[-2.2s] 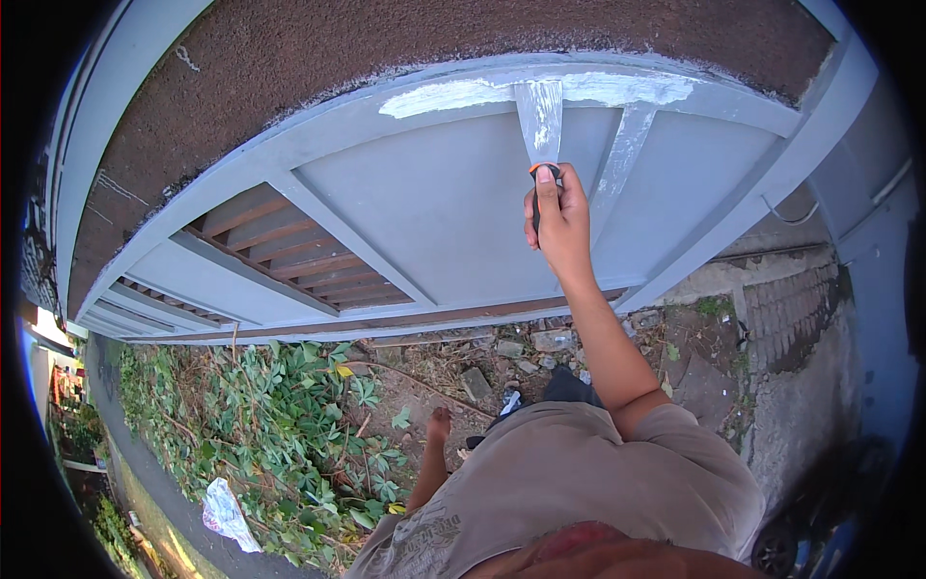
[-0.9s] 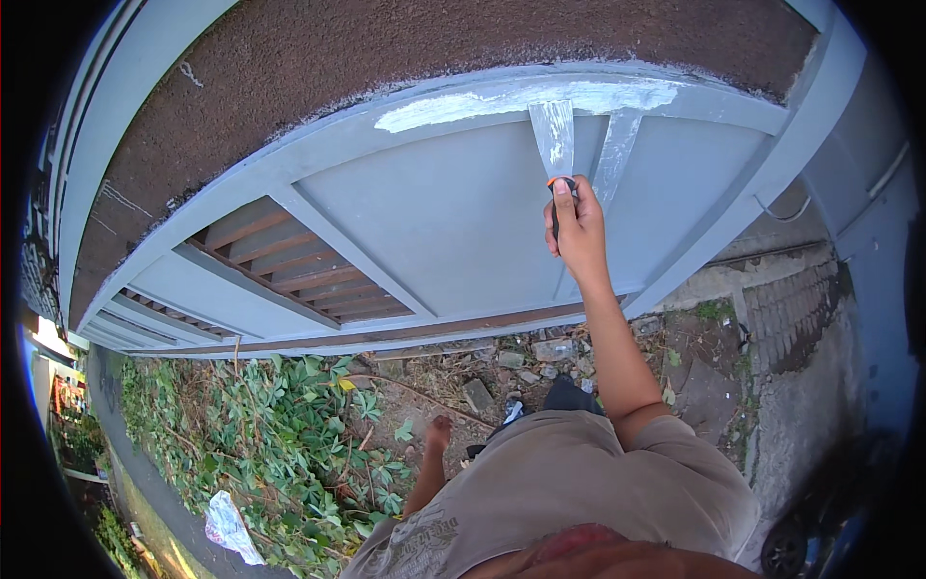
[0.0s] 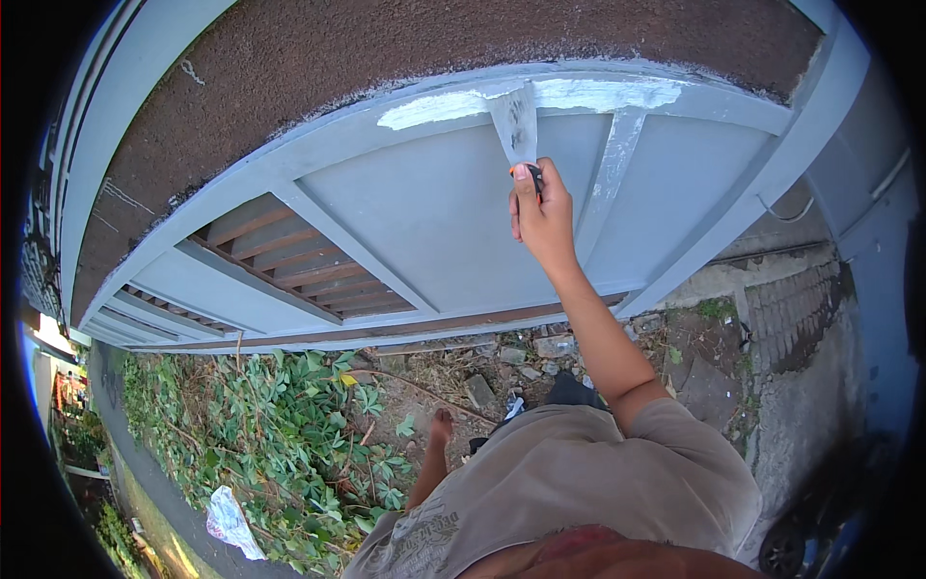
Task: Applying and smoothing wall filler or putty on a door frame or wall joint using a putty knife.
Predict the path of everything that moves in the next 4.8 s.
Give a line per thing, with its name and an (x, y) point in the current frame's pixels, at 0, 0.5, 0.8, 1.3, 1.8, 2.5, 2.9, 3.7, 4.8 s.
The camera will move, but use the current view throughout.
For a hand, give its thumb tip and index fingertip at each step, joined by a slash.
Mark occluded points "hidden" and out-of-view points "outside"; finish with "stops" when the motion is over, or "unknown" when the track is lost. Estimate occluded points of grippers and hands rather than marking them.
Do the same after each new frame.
putty knife with black and orange handle: (524, 161) (435, 180) (549, 202) (539, 174) (455, 187) (662, 195) (632, 185) (659, 181) (655, 151)
right hand: (521, 175)/(519, 191) (444, 195)/(467, 192) (541, 214)/(543, 226) (532, 183)/(543, 198) (462, 205)/(477, 206) (669, 196)/(652, 219) (641, 179)/(625, 206) (667, 180)/(650, 211) (665, 150)/(646, 183)

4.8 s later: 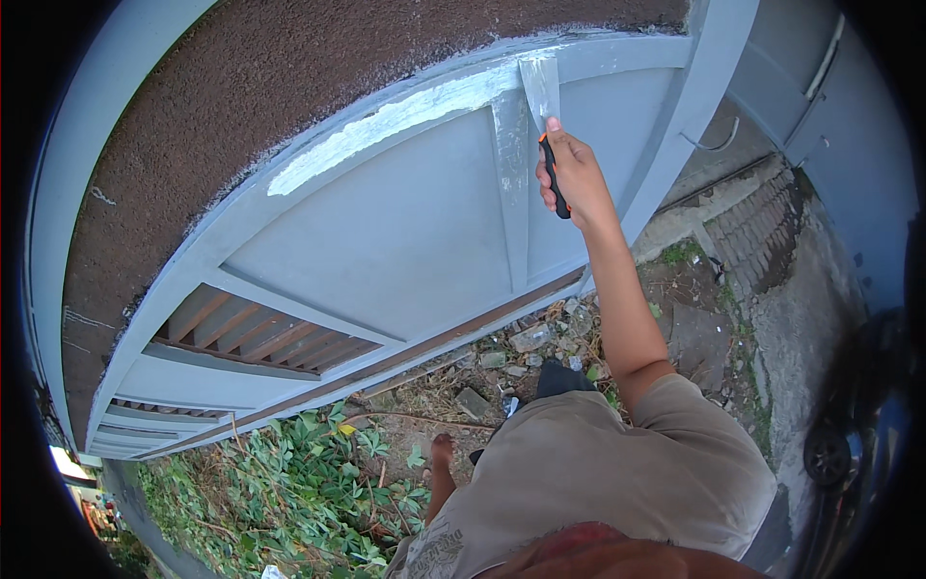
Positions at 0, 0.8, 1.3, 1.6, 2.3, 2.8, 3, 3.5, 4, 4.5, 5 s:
putty knife with black and orange handle: (547, 127) (551, 174) (563, 169) (505, 116) (474, 182) (462, 182) (457, 155) (446, 196) (436, 184) (469, 239) (419, 200)
right hand: (556, 123)/(548, 163) (559, 169)/(548, 203) (567, 161)/(564, 195) (513, 110)/(520, 153) (481, 179)/(473, 211) (466, 181)/(459, 209) (463, 153)/(458, 187) (449, 192)/(446, 219) (437, 185)/(434, 217) (475, 262)/(467, 250) (422, 203)/(419, 224)

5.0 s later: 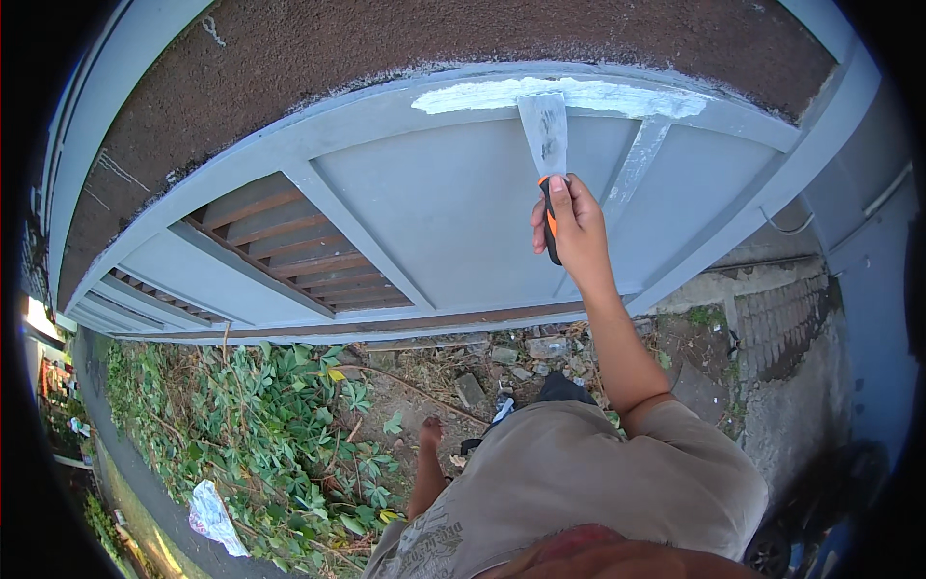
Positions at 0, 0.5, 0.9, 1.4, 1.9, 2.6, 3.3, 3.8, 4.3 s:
putty knife with black and orange handle: (551, 174) (534, 157) (529, 150) (516, 139) (519, 214) (580, 251) (724, 149) (684, 108) (734, 128)
left hand: (435, 416)/(441, 421) (444, 435)/(445, 434) (434, 417)/(439, 423) (439, 426)/(443, 432) (436, 421)/(441, 426) (439, 424)/(443, 427) (436, 428)/(441, 431) (457, 432)/(464, 437) (463, 422)/(468, 427)
right hand: (556, 178)/(539, 196) (544, 161)/(527, 187) (536, 154)/(523, 179) (526, 144)/(510, 167) (517, 229)/(518, 242) (613, 271)/(614, 248) (842, 198)/(794, 185) (780, 150)/(737, 134) (849, 204)/(799, 172)

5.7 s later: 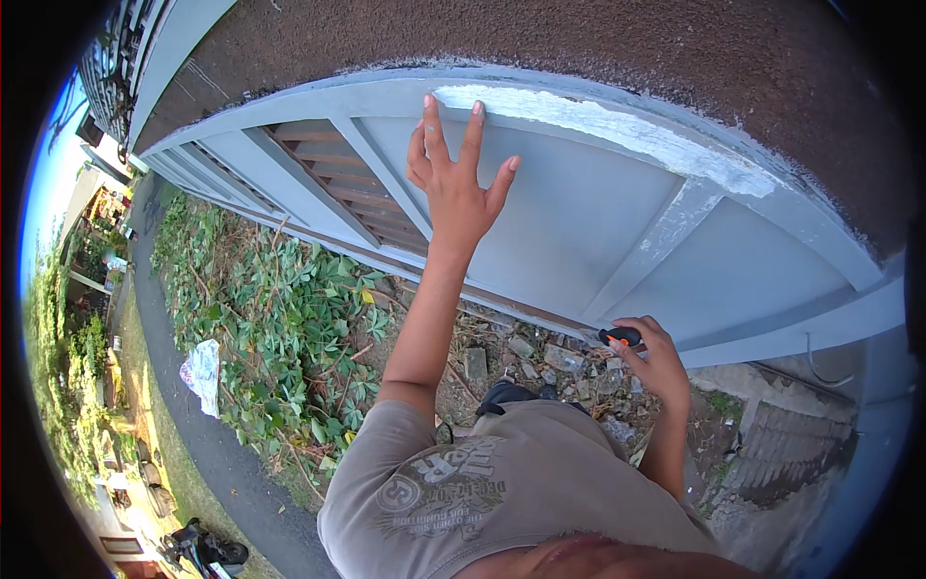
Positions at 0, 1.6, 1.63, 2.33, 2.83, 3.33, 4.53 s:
putty knife with black and orange handle: (606, 336) (654, 314) (656, 316) (685, 352) (715, 345) (731, 180) (781, 251)
left hand: (515, 159)/(483, 110) (473, 219)/(486, 245) (484, 224)/(495, 250) (574, 294)/(575, 288) (551, 298)/(551, 295) (516, 270)/(519, 267) (504, 253)/(506, 251)
right hand: (614, 345)/(619, 327) (667, 318)/(674, 303) (669, 321)/(677, 306) (683, 346)/(677, 348) (719, 319)/(706, 336) (874, 210)/(810, 207) (865, 392)/(829, 331)

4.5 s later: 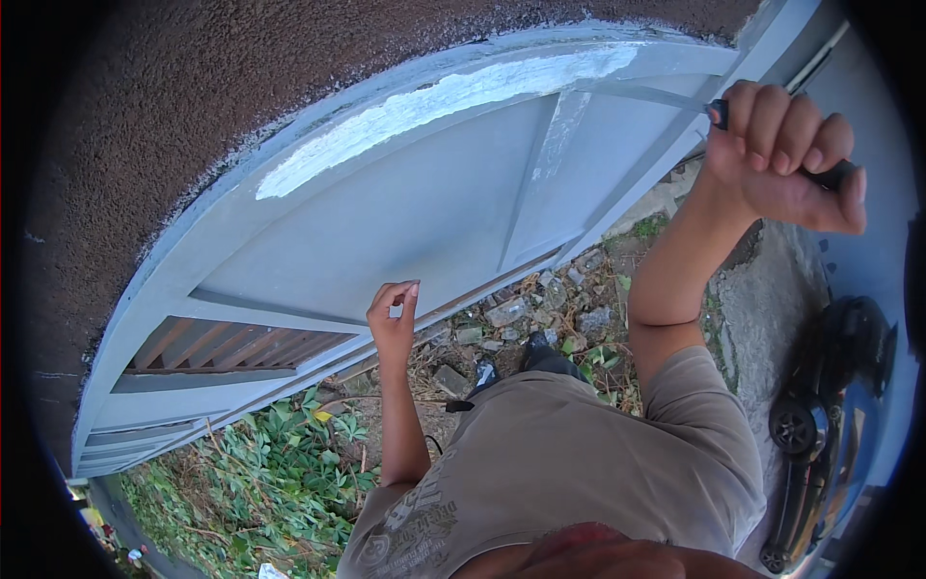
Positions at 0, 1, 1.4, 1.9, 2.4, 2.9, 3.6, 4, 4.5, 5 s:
putty knife with black and orange handle: (713, 111) (713, 100) (618, 79) (675, 126) (490, 316) (605, 330) (611, 373) (613, 318) (596, 231) (657, 224)
left hand: (415, 287)/(414, 284) (410, 285)/(411, 281) (415, 285)/(415, 281) (420, 280)/(420, 277) (447, 269)/(446, 264) (545, 110)/(541, 107) (546, 101)/(538, 102) (543, 103)/(534, 100) (544, 138)/(534, 128) (447, 157)/(439, 142)
right hand: (840, 174)/(796, 153) (839, 153)/(794, 138) (755, 81)/(696, 75) (658, 176)/(659, 166) (498, 334)/(500, 315) (597, 336)/(604, 330) (604, 373)/(608, 376) (604, 320)/(609, 315) (634, 252)/(637, 238) (681, 261)/(695, 245)

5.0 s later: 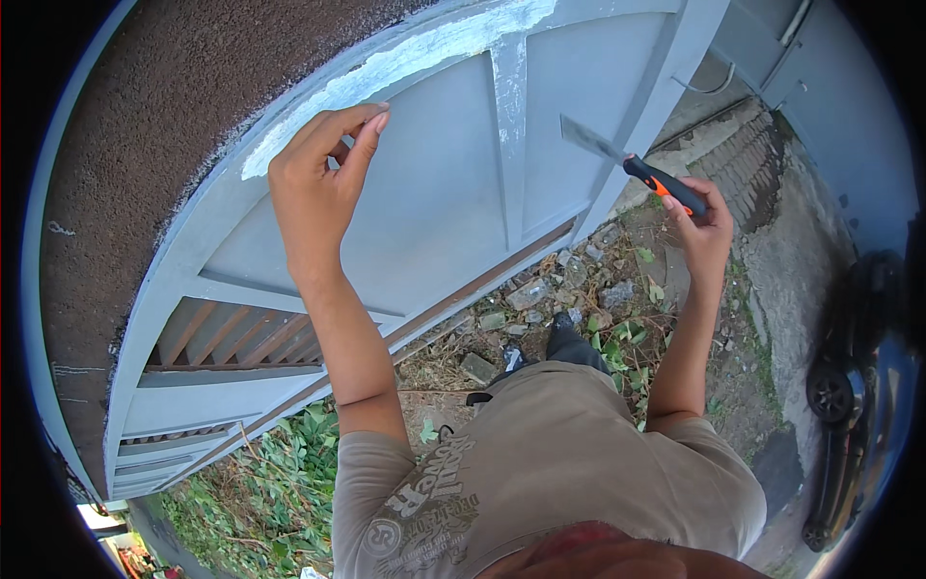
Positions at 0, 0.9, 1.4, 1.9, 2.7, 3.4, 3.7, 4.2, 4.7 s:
putty knife with black and orange handle: (631, 164) (533, 6) (576, 8) (583, 14) (625, 29) (542, 19) (573, 11) (561, 40) (594, 33)
left hand: (383, 119)/(376, 109) (347, 121)/(335, 160) (347, 122)/(336, 158) (349, 118)/(338, 155) (352, 119)/(340, 155) (347, 117)/(337, 156) (346, 119)/(334, 158) stops
right hand: (663, 198)/(676, 180) outside (731, 26)/(633, 14) (770, 76)/(667, 37) (782, 95)/(685, 50) (712, 47)/(615, 27) (778, 87)/(662, 27) (729, 65)/(625, 37) (744, 73)/(650, 47)

